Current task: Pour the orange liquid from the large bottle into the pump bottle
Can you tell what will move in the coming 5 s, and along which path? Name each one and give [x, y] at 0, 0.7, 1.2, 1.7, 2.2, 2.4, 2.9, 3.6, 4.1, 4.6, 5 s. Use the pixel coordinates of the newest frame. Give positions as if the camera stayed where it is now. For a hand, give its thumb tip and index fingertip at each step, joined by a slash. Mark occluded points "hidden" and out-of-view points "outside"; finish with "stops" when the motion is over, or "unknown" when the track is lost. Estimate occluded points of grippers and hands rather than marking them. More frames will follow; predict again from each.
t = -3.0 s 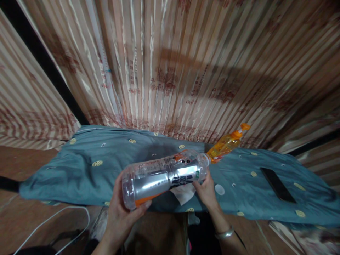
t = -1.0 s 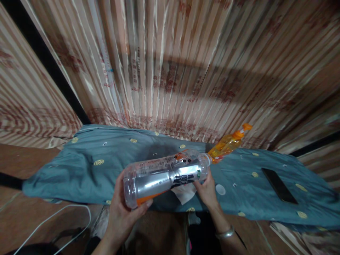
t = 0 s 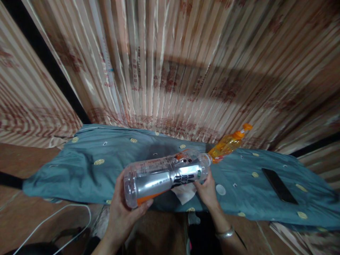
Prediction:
left hand: [152, 193]/[130, 169] [152, 193]/[130, 168] [152, 192]/[130, 168] [152, 193]/[130, 168] [152, 193]/[131, 168] [152, 194]/[130, 168] [152, 193]/[130, 168] [152, 193]/[130, 168] [150, 195]/[128, 169] [146, 203]/[123, 173] [145, 207]/[122, 175]
right hand: [191, 174]/[198, 162] [191, 175]/[198, 162] [192, 175]/[199, 162] [191, 175]/[198, 162] [191, 175]/[198, 163] [191, 175]/[198, 163] [191, 176]/[198, 162] [191, 175]/[198, 163] [192, 177]/[197, 166] [192, 183]/[195, 169] [190, 183]/[195, 170]

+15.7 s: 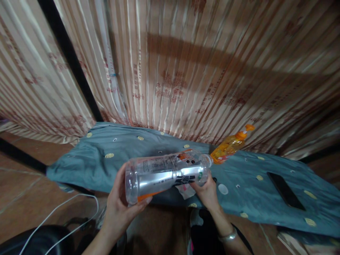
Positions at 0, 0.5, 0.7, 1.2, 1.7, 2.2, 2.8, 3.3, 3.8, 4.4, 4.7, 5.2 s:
right hand: [191, 178]/[197, 169] [190, 177]/[198, 168] [190, 178]/[198, 168] [190, 178]/[198, 168] [190, 178]/[198, 168] [190, 178]/[198, 167] [190, 178]/[198, 168] [190, 178]/[198, 168] [198, 177]/[198, 165] [198, 177]/[198, 165] [191, 178]/[198, 165] [189, 179]/[198, 167]

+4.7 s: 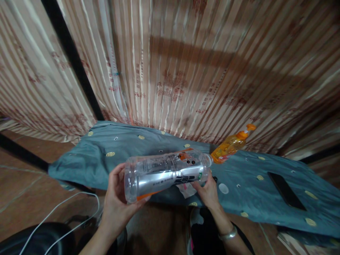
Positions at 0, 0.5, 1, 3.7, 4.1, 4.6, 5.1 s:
right hand: [192, 177]/[198, 165] [190, 178]/[198, 166] [191, 179]/[196, 167] [203, 173]/[199, 163] stops

